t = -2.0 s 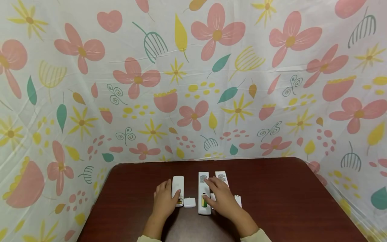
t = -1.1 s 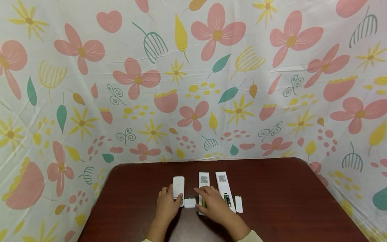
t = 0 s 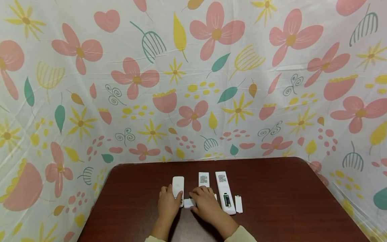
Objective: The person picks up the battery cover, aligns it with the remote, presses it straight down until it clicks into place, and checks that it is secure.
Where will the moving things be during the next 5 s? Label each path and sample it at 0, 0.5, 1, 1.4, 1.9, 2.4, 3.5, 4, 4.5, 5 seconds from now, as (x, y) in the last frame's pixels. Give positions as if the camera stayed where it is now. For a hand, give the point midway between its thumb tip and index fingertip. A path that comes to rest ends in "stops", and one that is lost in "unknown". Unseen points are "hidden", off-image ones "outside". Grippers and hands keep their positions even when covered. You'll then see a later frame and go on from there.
short white remote: (178, 191) (178, 191) (178, 191) (178, 191) (178, 191) (178, 191) (179, 186) (181, 185) stops
short wide white battery cover: (189, 203) (188, 203) (188, 203) (189, 203) (189, 202) (189, 201) (192, 197) (195, 196) stops
right hand: (196, 201) (195, 202) (195, 203) (195, 204) (197, 203) (196, 202) (197, 197) (200, 193) (203, 192) (204, 192)

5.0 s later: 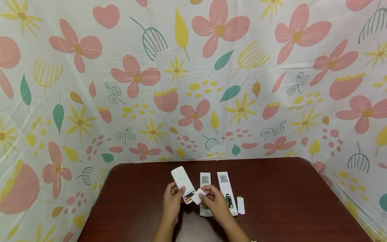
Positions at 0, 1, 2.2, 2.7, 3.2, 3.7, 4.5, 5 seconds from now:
short white remote: (183, 185) (185, 185) (187, 185) (187, 185) (188, 184) (192, 183) stops
left hand: (188, 184) (189, 184) (192, 185) (192, 185) (196, 186) stops

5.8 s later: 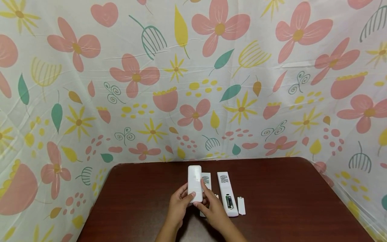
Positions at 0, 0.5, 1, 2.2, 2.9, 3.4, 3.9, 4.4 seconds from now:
short white remote: (195, 184) (195, 184) (195, 184) (191, 185) (189, 185) (188, 187) stops
short wide white battery cover: (195, 197) (195, 197) (195, 197) (193, 197) (191, 197) (189, 198) stops
left hand: (198, 187) (198, 187) (198, 186) (195, 187) (192, 187) (189, 188) stops
right hand: (204, 191) (204, 191) (204, 190) (201, 194) (198, 196) (198, 196) (196, 197) (195, 197)

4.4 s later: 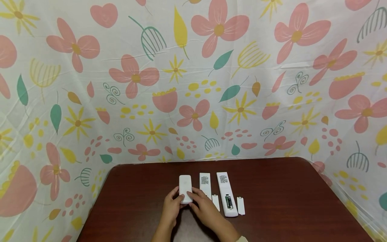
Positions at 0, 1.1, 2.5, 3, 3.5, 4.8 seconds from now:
left hand: (187, 190) (186, 192) (186, 194) (185, 194) (185, 192) (199, 191)
right hand: (194, 197) (192, 200) (191, 203) (191, 203) (192, 200) (207, 193)

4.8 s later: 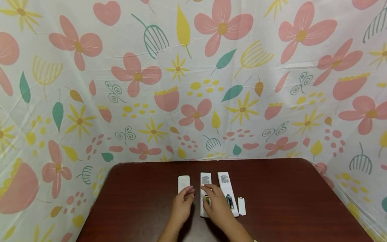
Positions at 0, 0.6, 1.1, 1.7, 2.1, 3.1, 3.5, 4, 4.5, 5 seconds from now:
narrow white battery cover: hidden hidden hidden (215, 202) (216, 202) (215, 202) (214, 201) (214, 201) (214, 197) (214, 192)
left hand: (199, 190) (203, 194) (206, 197) (208, 198) (209, 199) (210, 200) (211, 200) (210, 199) (209, 198) (209, 195)
right hand: (208, 193) (217, 196) (220, 200) (221, 202) (220, 202) (220, 202) (220, 201) (218, 201) (219, 197) (219, 191)

